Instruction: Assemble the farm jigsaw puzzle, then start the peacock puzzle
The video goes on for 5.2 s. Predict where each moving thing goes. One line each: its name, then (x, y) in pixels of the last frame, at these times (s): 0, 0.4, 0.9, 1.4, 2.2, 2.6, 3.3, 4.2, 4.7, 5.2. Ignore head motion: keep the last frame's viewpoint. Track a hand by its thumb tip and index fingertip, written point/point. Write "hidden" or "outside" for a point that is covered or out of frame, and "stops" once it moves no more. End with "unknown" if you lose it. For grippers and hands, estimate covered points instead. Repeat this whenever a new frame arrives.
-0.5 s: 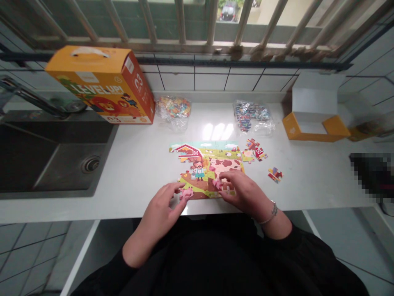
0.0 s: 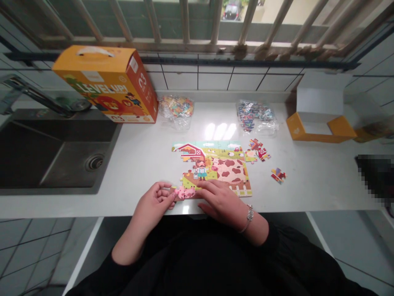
pink pig corner puzzle piece: (178, 193) (175, 193) (174, 192) (174, 192) (176, 191) (180, 190) (188, 189) stops
green chicken puzzle piece: (251, 155) (251, 155) (251, 155) (251, 155) (251, 155) (251, 155) (251, 155) (259, 158) (204, 180) (180, 177)
left hand: (179, 191)/(171, 188) (178, 191)/(170, 189) (174, 192)/(169, 189) (178, 196)/(172, 191) (178, 199)/(182, 196) (179, 203)/(186, 194) (182, 198)/(194, 190) (177, 199)/(179, 192) (191, 195)/(192, 180) (177, 184)/(180, 174)
right hand: (200, 205)/(196, 196) (193, 209)/(183, 198) (188, 209)/(181, 203) (187, 212)/(187, 210) (193, 208)/(190, 208) (192, 209)/(189, 208) (245, 167)/(242, 160) (263, 164)/(266, 163) (209, 185)/(212, 184) (203, 190)/(202, 187)

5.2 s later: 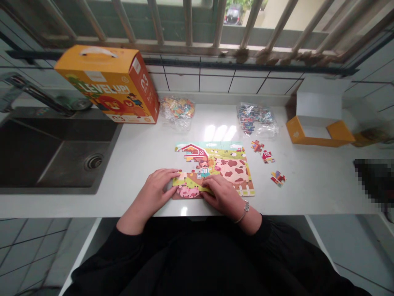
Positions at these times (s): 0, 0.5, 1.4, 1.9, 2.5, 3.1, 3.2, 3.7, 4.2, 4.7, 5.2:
green chicken puzzle piece: (180, 178) (181, 178) (193, 177) stops
barn puzzle piece with blue milk cans: (278, 178) (278, 178) (278, 178) (281, 175) (279, 172) (235, 171) (234, 169) (229, 169) stops
reddish barn door puzzle piece: (257, 146) (257, 146) (257, 146) (257, 146) (257, 146) (257, 146) (257, 146) (259, 147) (227, 166) (206, 180) (203, 187)
left hand: (177, 186)/(181, 176) (179, 186)/(182, 179) (185, 192)/(189, 184) (192, 194)/(195, 185) (184, 194)/(188, 186) (188, 194)/(192, 187) (188, 194)/(192, 187) (188, 194)/(192, 187) (187, 193)/(191, 188) (195, 195)/(199, 191) (201, 195)/(203, 187)
right hand: (203, 192)/(202, 189) (203, 192)/(202, 190) (233, 182)/(229, 175) (275, 179)/(279, 167) (273, 175)/(276, 170) (235, 175)/(233, 176) (240, 169)/(237, 167) (259, 151)/(261, 145) (233, 170)/(235, 163) (207, 190)/(211, 175) (207, 194)/(209, 191)

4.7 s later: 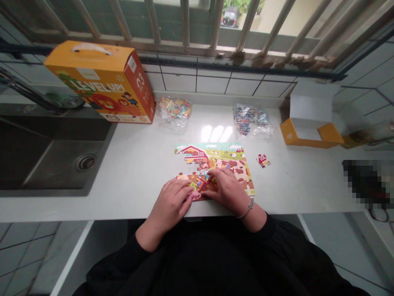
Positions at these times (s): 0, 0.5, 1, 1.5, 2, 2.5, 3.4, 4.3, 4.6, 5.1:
barn puzzle piece with blue milk cans: (225, 170) (225, 170) (227, 170) (215, 174) (204, 171) (190, 168) (182, 169) stops
reddish barn door puzzle piece: (202, 181) (199, 188) (193, 184) (197, 186) (199, 189) (199, 189) (202, 189) (197, 188) (198, 187) (201, 183)
left hand: (191, 196)/(195, 192) (198, 196)/(199, 188) (189, 193)/(191, 186) (197, 194)/(197, 186) (199, 178)/(204, 164) (190, 173)/(191, 164) (177, 177)/(183, 174) (184, 187)/(188, 178) stops
right hand: (203, 191)/(207, 175) (203, 194)/(205, 192) (226, 178)/(228, 171) (215, 181)/(213, 180) (217, 184)/(210, 177) (212, 187)/(209, 184) (211, 188)/(208, 188) (199, 197)/(199, 190) (200, 194)/(201, 188) (203, 189)/(203, 183)

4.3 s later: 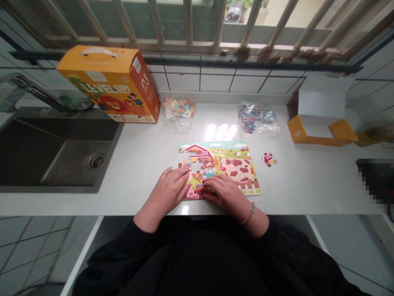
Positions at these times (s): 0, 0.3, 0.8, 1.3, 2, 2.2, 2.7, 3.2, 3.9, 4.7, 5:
reddish barn door puzzle piece: (201, 187) (202, 186) (205, 182) (196, 169) (195, 167) (195, 167) (197, 164) stops
red puzzle piece with white window: (269, 160) (269, 160) (269, 160) (269, 160) (269, 160) (269, 160) (269, 159) (269, 158) (214, 160) (183, 158) (183, 158)
right hand: (203, 195)/(203, 188) (204, 192)/(204, 187) (207, 188)/(207, 182) (199, 173)/(198, 167) (197, 172)/(196, 172) (197, 172)/(196, 173) (253, 159)/(255, 150) (267, 163)/(272, 154) (218, 169)/(213, 171) (189, 170)/(182, 164) (189, 170)/(181, 163)

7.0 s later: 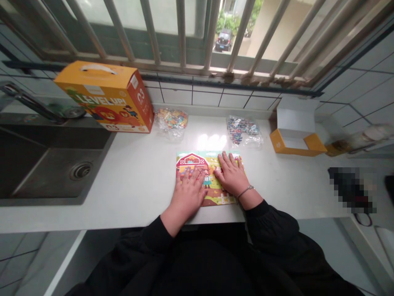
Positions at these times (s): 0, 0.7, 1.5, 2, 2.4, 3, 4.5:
left hand: (204, 189)/(205, 172) (216, 206)/(211, 176) stops
right hand: (216, 170)/(219, 155) (246, 154)/(255, 145) (234, 154)/(240, 144) (234, 157)/(237, 145) (231, 157)/(237, 146) (235, 157)/(237, 144) (234, 157)/(235, 147)

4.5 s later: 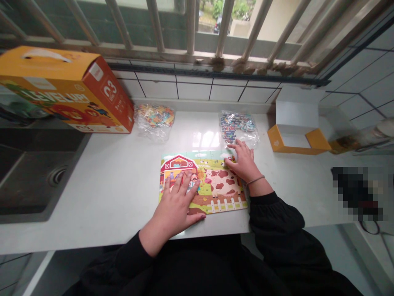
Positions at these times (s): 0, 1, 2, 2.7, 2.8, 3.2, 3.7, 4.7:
left hand: (203, 214)/(199, 182) (203, 214)/(199, 182) (203, 213)/(199, 182) (204, 213)/(199, 182) (204, 214)/(199, 182) (204, 213)/(199, 183) (179, 215)/(177, 188) (159, 217)/(162, 193)
right hand: (226, 160)/(228, 148) (225, 159)/(227, 149) (223, 157)/(226, 147) (214, 170)/(223, 152) (214, 173)/(223, 154) (215, 177)/(223, 158) (205, 185)/(213, 163) (237, 155)/(232, 154)

